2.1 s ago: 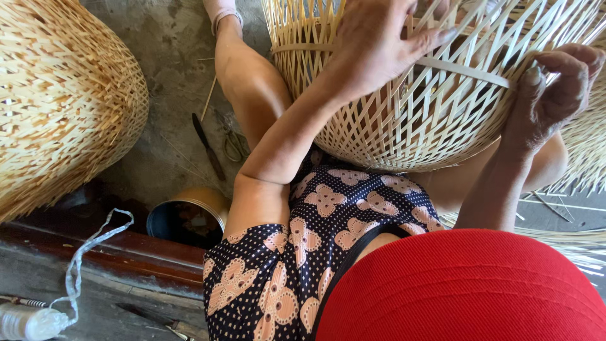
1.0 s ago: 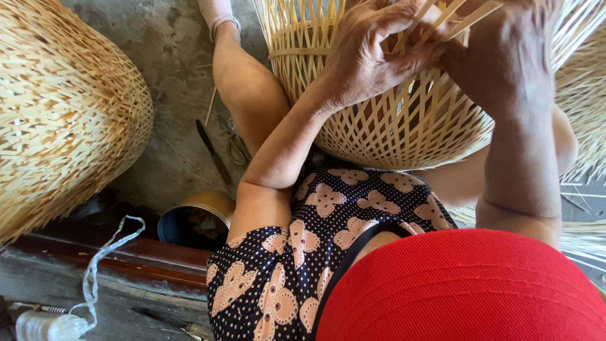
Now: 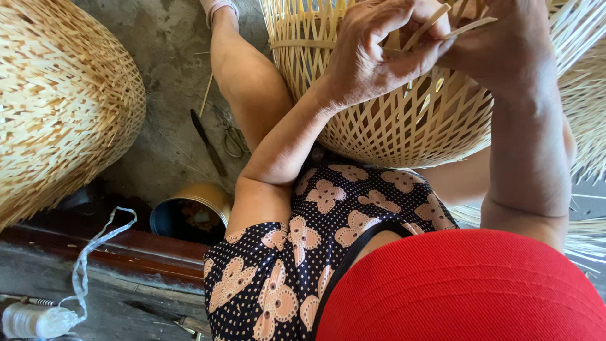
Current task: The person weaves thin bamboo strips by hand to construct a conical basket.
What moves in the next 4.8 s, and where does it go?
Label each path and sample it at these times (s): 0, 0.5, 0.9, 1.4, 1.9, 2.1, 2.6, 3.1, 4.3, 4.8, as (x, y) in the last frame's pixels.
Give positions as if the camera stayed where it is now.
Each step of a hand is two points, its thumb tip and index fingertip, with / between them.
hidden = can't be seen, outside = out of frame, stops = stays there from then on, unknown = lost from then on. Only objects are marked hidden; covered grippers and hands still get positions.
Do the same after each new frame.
open-weave bamboo basket with a horizontal band: (409, 76) (410, 77) (411, 80) (419, 77) (408, 73) (408, 71) (402, 70) (405, 75) (395, 76) (386, 78)
left hand: (448, 38)/(441, 31) (448, 18)/(442, 4) (441, 25)/outside (431, 27)/outside (430, 121)/(432, 70) (419, 154)/(419, 81) (419, 149)/(418, 73) (338, 47)/(316, 3) (263, 1)/(257, 2) (244, 14)/outside
right hand: (428, 50)/(447, 10) (465, 29)/outside (464, 31)/(477, 10) (518, 54)/(554, 22) (518, 80)/(546, 56) (520, 81)/(546, 60) (517, 78)/(542, 57) (517, 79)/(556, 54) (530, 63)/(563, 38) (511, 62)/(528, 40)

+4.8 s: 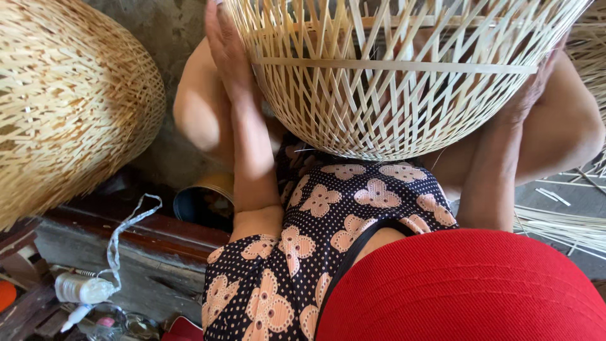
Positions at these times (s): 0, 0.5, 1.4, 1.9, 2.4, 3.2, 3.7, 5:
open-weave bamboo basket with a horizontal band: (390, 71) (399, 65) (400, 67) (401, 65) (396, 69) (396, 71) (399, 71) (397, 80)
left hand: (233, 14)/outside (263, 13)/outside (265, 18)/outside (267, 10)/outside (419, 12)/outside (430, 32)/outside (437, 45)/(439, 28) (432, 17)/outside
right hand: (544, 42)/(572, 10) (438, 109)/(452, 105) (428, 97)/(440, 104) (442, 100)/(448, 108) (486, 33)/(493, 10) (471, 32)/(486, 26) (463, 21)/outside (447, 40)/(463, 16)

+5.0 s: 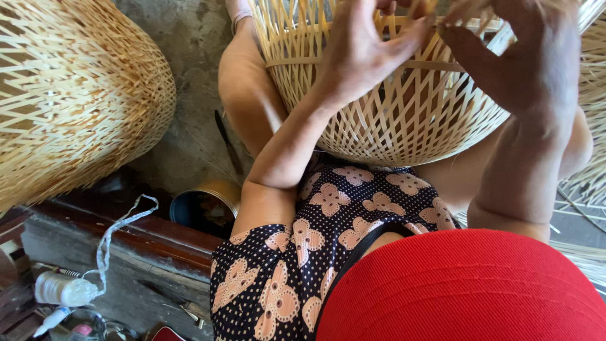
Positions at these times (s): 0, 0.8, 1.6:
open-weave bamboo basket with a horizontal band: (402, 76) (388, 73) (396, 72)
left hand: (434, 22)/outside (406, 22)/(389, 22) (425, 11)/outside
right hand: (448, 39)/(462, 16) (396, 39)/(404, 5) (443, 17)/outside

